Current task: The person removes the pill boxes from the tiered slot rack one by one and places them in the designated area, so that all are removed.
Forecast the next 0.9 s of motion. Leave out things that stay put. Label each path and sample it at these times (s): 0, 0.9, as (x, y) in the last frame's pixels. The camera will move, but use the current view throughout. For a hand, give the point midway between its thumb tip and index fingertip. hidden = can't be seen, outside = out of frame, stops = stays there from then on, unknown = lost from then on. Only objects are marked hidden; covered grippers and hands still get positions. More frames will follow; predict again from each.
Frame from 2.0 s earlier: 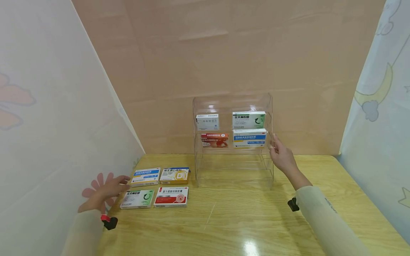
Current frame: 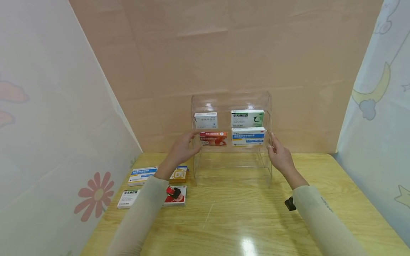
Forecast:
left hand: (204, 139) (213, 135)

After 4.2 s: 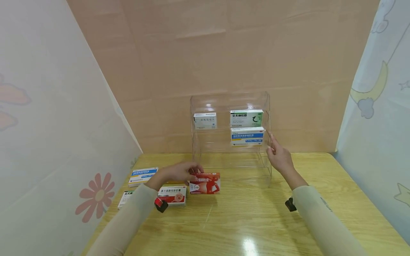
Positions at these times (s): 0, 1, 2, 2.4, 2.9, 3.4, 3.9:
red pill box: (205, 183) (205, 198) stops
left hand: (203, 178) (203, 192) (204, 195) (205, 193) (214, 174) (224, 153) (232, 135)

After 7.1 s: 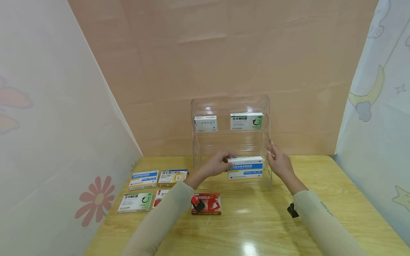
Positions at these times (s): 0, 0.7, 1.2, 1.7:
blue and white pill box: (245, 168) (247, 191) (251, 205) (249, 205)
left hand: (239, 163) (240, 186) (243, 198) (242, 198)

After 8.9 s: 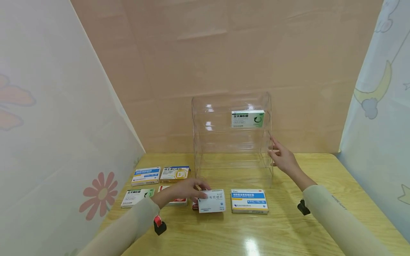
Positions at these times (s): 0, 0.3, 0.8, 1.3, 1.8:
small white pill box: (211, 201) (211, 211) (207, 223) stops
left hand: (211, 196) (212, 206) (208, 216) (207, 220) (213, 201)

